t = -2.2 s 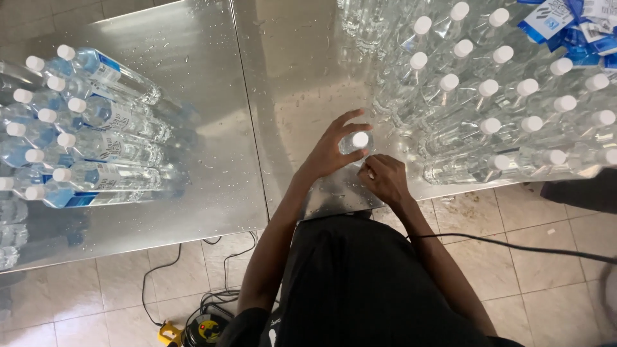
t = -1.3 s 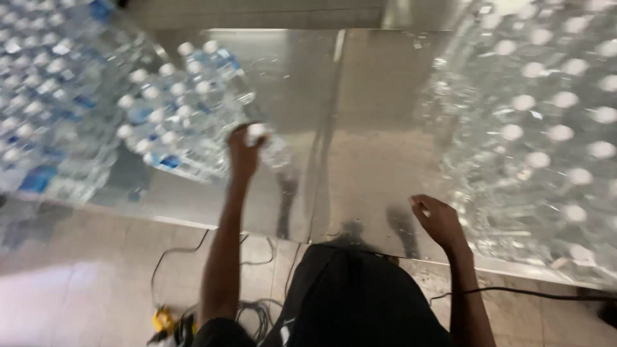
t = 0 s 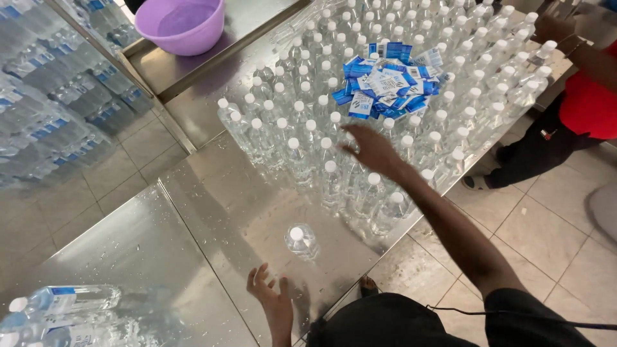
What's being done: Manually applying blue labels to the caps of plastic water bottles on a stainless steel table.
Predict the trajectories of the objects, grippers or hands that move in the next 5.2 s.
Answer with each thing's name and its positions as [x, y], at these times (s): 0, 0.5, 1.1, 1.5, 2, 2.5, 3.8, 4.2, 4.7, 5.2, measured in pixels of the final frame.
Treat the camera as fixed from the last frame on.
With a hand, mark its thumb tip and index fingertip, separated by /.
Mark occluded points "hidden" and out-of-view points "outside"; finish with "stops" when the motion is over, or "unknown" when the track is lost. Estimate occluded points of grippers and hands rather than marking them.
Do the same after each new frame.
blue and white label sleeve: hidden [386, 82] [347, 189] [333, 246] [303, 248] hidden [324, 245] [331, 243] [312, 243] [284, 258]
left hand: [283, 277]/[267, 266] [260, 282]/[249, 274] [332, 205]/[332, 191] [327, 245]/[333, 239] [282, 245]/[283, 242] [281, 234]/[295, 258] [313, 240]/[307, 240] [315, 240]/[324, 230] [287, 247]/[296, 246] [267, 263]/[273, 255]
right hand: [339, 145]/[340, 127] [383, 87]/[383, 87] [349, 185]/[338, 167] [346, 208]/[334, 210] [304, 225]/[317, 231] [276, 270]/[289, 272] [333, 233]/[332, 227] [340, 238]/[336, 230] [334, 241]/[328, 234] [308, 260]/[296, 252]

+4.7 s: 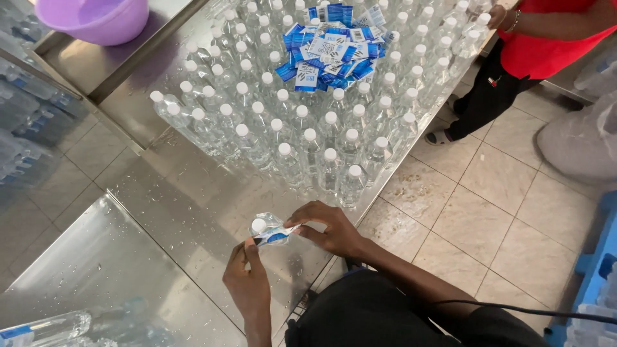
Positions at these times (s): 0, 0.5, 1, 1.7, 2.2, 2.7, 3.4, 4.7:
blue and white label sleeve: [274, 235] [247, 255] [257, 224] [265, 232] [260, 233] [261, 230] stops
left hand: [249, 244]/[259, 240] [230, 263]/[236, 253] [249, 227]/[246, 215] [241, 242]/[255, 214] [250, 233]/[260, 216] [251, 228]/[244, 209] [249, 229]/[249, 216] [249, 233]/[249, 219]
right hand: [295, 229]/[287, 224] [274, 252]/[259, 247] [273, 228]/[261, 220] [264, 237]/[257, 221] [265, 236]/[266, 225] [275, 238]/[269, 232] [273, 227]/[274, 223] [268, 212]/[259, 209]

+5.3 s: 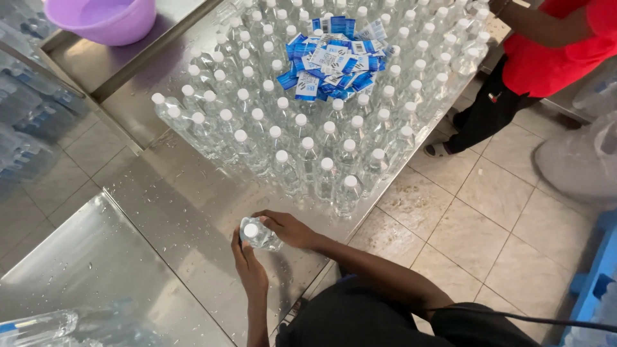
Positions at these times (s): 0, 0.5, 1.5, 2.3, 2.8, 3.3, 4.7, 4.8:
clear water bottle with white cap: [258, 234] [258, 242] [254, 239] [247, 241] [248, 242] [251, 242] [257, 240] [257, 240]
blue and white label sleeve: [256, 233] [257, 241] [253, 239] [246, 242] [247, 243] [250, 243] [257, 240] [257, 240]
left hand: [243, 243]/[238, 229] [243, 255]/[238, 238] [246, 252]/[236, 240] [244, 257]/[229, 239] [251, 258]/[233, 239] [256, 259]/[235, 241] [239, 252]/[238, 248] [239, 252]/[239, 249]
right hand: [262, 218]/[251, 218] [267, 235]/[256, 223] [267, 229]/[260, 219] [260, 230]/[251, 219] [260, 234]/[256, 222] [262, 233]/[257, 224] [275, 231]/[268, 227] [274, 229]/[269, 227]

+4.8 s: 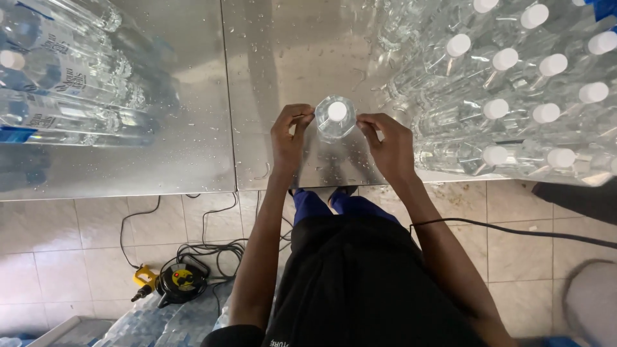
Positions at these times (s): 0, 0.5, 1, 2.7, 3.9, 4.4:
clear water bottle with white cap: [335, 119] [332, 119] [307, 123] hidden hidden hidden
blue and white label sleeve: [335, 119] [331, 119] [303, 123] hidden hidden hidden
clear water bottle with white cap: hidden hidden hidden [372, 58] [371, 140] [371, 140]
blue and white label sleeve: hidden hidden hidden hidden outside [397, 129]
left hand: [310, 113]/[312, 110] [303, 110]/[310, 109] [275, 112]/[281, 108] [255, 132]/[231, 110] unknown
right hand: [361, 124]/[358, 118] [352, 142]/[364, 107] [294, 144]/[317, 116] [345, 79]/[380, 20] outside [424, 143]/[423, 116]

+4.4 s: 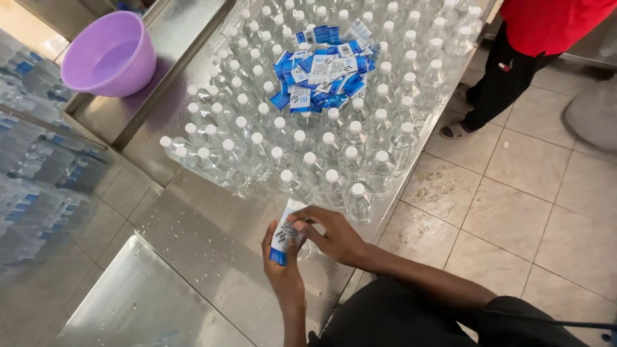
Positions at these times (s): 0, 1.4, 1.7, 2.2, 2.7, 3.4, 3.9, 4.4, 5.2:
clear water bottle with white cap: [304, 245] [304, 245] [304, 245] [304, 245] [287, 248] [273, 276] stops
blue and white label sleeve: [286, 232] [327, 260] [329, 262] [303, 282] [282, 306] [262, 325] [277, 325] [279, 317] [279, 299]
left hand: [290, 237]/[275, 222] [326, 256]/[316, 241] [327, 253]/[325, 258] [300, 275]/[287, 272] [272, 295]/[265, 301] [254, 314]/[244, 317] [266, 315]/[259, 314] [265, 320]/[263, 313] [273, 300]/[263, 286]
right hand: [297, 226]/[289, 215] [308, 238]/[317, 239] [318, 240]/[310, 210] [548, 96]/outside [288, 273]/[288, 222] [283, 300]/[278, 247] [272, 320]/[270, 308] [283, 300]/[280, 293] [295, 289]/[286, 286]

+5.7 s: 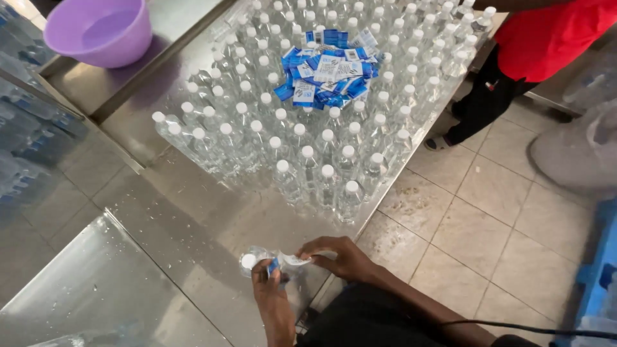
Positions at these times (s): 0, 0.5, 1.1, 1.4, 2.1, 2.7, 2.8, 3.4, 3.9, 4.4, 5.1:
clear water bottle with white cap: [255, 262] [255, 262] [255, 262] [255, 262] [255, 262] [255, 262] [255, 262] [258, 262] [268, 248] stops
blue and white label sleeve: [286, 265] [293, 255] [312, 252] [292, 268] [275, 274] [252, 267] [255, 270] [250, 258] [263, 247] stops
left hand: [278, 270]/[271, 266] [282, 255]/[273, 250] [293, 253]/[290, 244] [277, 270]/[274, 257] [262, 270]/[243, 258] [233, 266]/[231, 261] [235, 265]/[233, 263] [239, 255]/[246, 251] [252, 253]/[250, 237] [252, 254]/[249, 236] [251, 259]/[247, 241]
right hand: [311, 265]/[303, 259] [317, 251]/[310, 244] [336, 248]/[324, 239] [450, 130]/[465, 104] [275, 253]/[267, 246] [263, 250]/[261, 246] [265, 248]/[263, 245] [263, 242]/[255, 236] [273, 247]/[266, 231] [267, 250]/[270, 246] [271, 257]/[278, 245]

